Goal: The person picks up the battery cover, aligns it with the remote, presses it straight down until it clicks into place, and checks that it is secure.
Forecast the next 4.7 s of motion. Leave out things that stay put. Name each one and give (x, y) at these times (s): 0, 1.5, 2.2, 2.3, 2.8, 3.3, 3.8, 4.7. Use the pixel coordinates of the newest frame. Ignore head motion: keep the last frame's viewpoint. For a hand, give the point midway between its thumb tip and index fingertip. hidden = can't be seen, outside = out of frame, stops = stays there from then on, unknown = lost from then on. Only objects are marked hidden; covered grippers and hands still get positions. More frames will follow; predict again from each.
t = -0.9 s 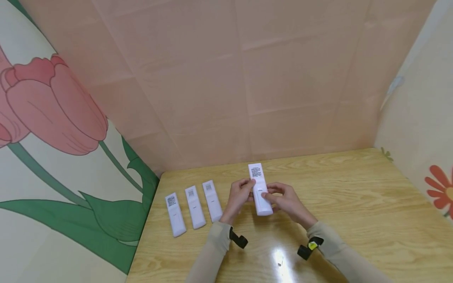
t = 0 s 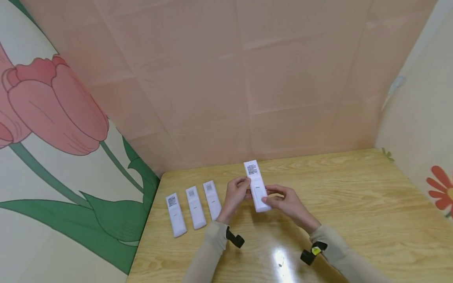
white remote control with QR code: (257, 186) (246, 186) (242, 187) (241, 187) (239, 188) (237, 189) stops
left hand: (259, 179) (249, 179) (244, 181) (244, 182) (242, 183) (239, 184) (238, 184) (238, 189)
right hand: (272, 194) (263, 195) (258, 196) (257, 197) (255, 198) (253, 199) (252, 200) (251, 203)

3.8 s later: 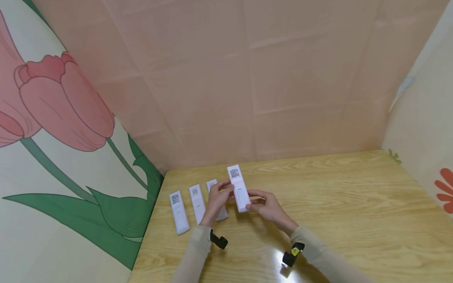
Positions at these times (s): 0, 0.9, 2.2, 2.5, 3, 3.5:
left hand: (241, 183) (241, 188) (241, 192) stops

